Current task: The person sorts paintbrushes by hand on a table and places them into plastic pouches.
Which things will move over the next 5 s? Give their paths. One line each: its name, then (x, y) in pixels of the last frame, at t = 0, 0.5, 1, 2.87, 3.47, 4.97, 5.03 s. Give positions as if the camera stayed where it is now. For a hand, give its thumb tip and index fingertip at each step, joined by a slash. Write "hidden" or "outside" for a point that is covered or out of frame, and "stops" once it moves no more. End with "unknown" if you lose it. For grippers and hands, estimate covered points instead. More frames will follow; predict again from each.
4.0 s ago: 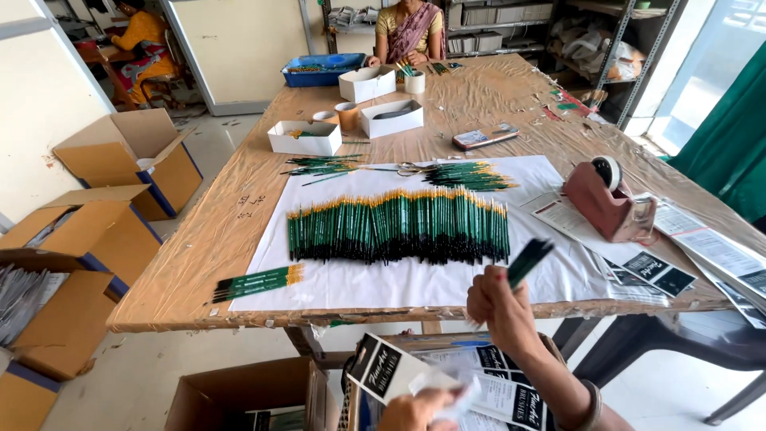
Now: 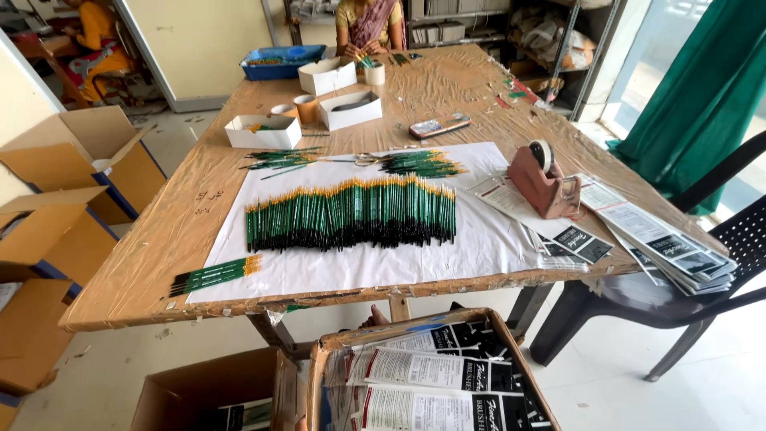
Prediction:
cardboard box of pouches: hidden hidden (398, 384) (386, 349) stops
printed plastic brush pouch: (652, 233) (652, 233) (652, 233) (652, 233) (641, 224) (636, 224) (628, 242)

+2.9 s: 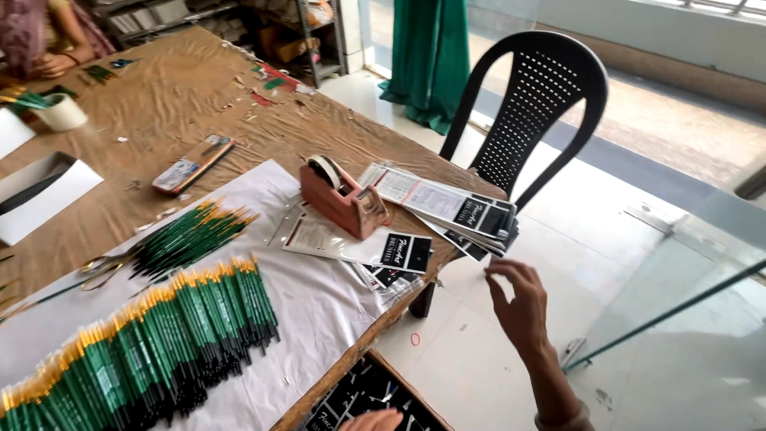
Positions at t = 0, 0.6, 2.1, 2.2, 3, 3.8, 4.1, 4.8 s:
small set of green paintbrushes: outside outside outside outside outside outside outside (263, 363)
printed plastic brush pouch: (440, 201) (437, 195) (436, 218) (439, 246) outside hidden hidden hidden
right hand: (488, 282)/(487, 270) (496, 259)/(501, 232) (477, 204)/(440, 209) (474, 209)/(433, 212) outside outside outside (245, 363)/(276, 377)

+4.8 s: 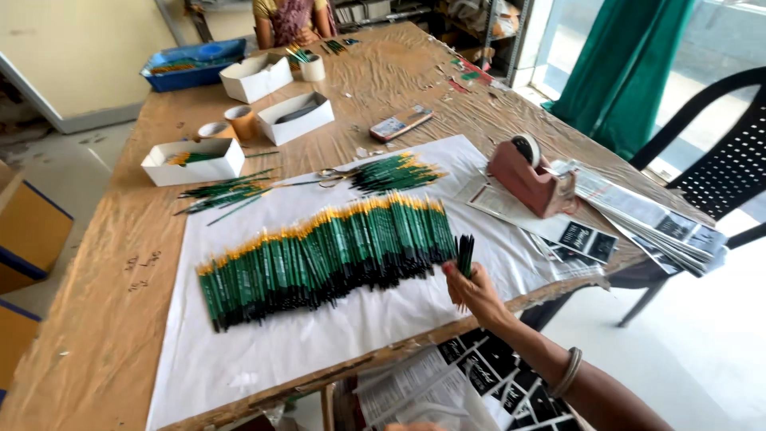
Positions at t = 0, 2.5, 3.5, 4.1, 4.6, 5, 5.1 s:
long row of green paintbrushes: (329, 256) (329, 256) (317, 265) (278, 262) (282, 262) (290, 269) (290, 269)
right hand: (443, 266)/(454, 287) (482, 393)/(470, 368) (369, 251)/(379, 206) (318, 251)/(333, 208) (336, 243)/(345, 208) (380, 255)/(375, 227) (394, 269)/(384, 240)

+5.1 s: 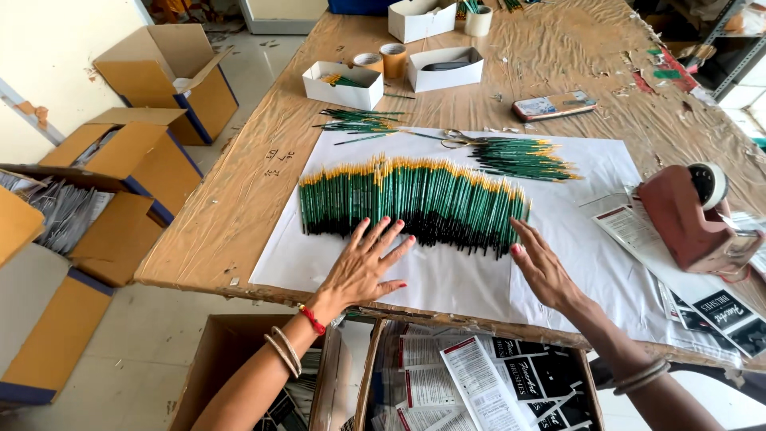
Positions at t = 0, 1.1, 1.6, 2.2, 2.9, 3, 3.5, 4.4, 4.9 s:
printed plastic brush pouch: (482, 387) (509, 420) (485, 398) (536, 391) (524, 424) stops
right hand: (513, 247)/(513, 218) outside/(535, 419) (495, 430)/(518, 388) outside/(525, 410) (541, 382)/(544, 359) (533, 383)/(531, 355) (736, 427)/(732, 413) (568, 393)/(564, 394) (548, 425)/(544, 405)

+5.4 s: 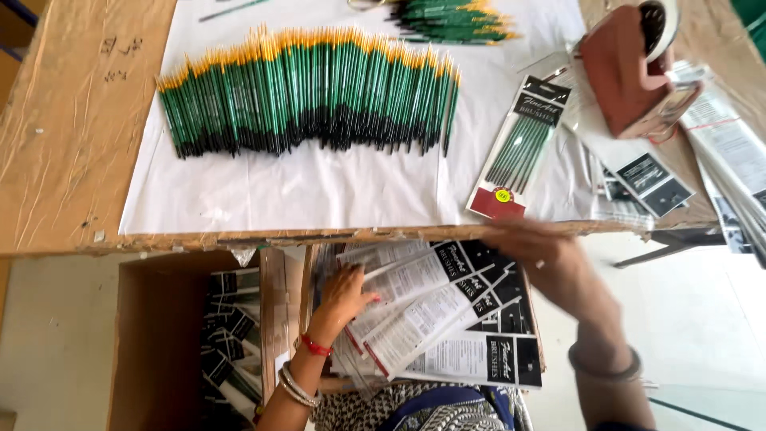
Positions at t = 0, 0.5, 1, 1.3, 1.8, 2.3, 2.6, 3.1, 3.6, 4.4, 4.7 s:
printed plastic brush pouch: (401, 285) (441, 324) (457, 337) (462, 324) (452, 314) (437, 339) (427, 333) (599, 212) (529, 120) stops
printed plastic brush pouch: hidden hidden hidden hidden hidden hidden hidden (427, 310) (404, 331) (463, 341) (464, 337)
left hand: (376, 292)/(364, 269) (430, 341)/(402, 295) (465, 290)/(474, 274) (465, 303)/(476, 290) (449, 292)/(457, 269) (413, 315)/(425, 307) (409, 305)/(411, 297) (380, 319)/(373, 306) (401, 341)/(397, 331) (457, 305)/(468, 289) (454, 304)/(469, 280)
right hand: (508, 255)/(487, 247) (436, 350)/(432, 334) (477, 295)/(477, 271) (494, 285)/(490, 272) (510, 297)/(511, 271) (484, 299)/(480, 301) (464, 300)/(461, 293) (588, 264)/(575, 220) (432, 337)/(421, 310) (459, 303)/(455, 281) (646, 289)/(643, 275)

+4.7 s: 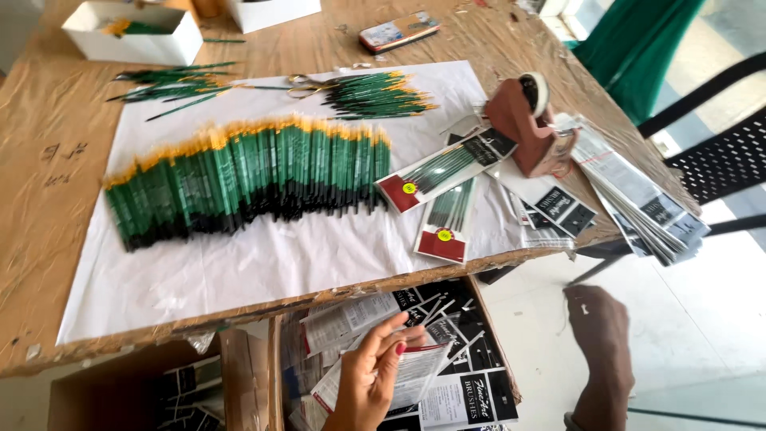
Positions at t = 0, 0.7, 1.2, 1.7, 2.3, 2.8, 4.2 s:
printed plastic brush pouch: (413, 374) (390, 380) (384, 368) (534, 291) (440, 221) stops
printed plastic brush pouch: hidden hidden hidden (366, 353) (353, 374) (400, 367) (378, 377)
left hand: (402, 345)/(411, 319) (368, 353)/(374, 343) (372, 348)/(367, 340) (328, 349)/(330, 334) (346, 396)/(354, 382) (389, 339)/(394, 332) (359, 357)/(360, 349)
right hand: (562, 295)/(556, 284) (429, 338)/(427, 338) (413, 332)/(419, 323) (558, 288)/(555, 285) (373, 383)/(352, 345) (421, 365)/(428, 321) (415, 336)/(415, 336)

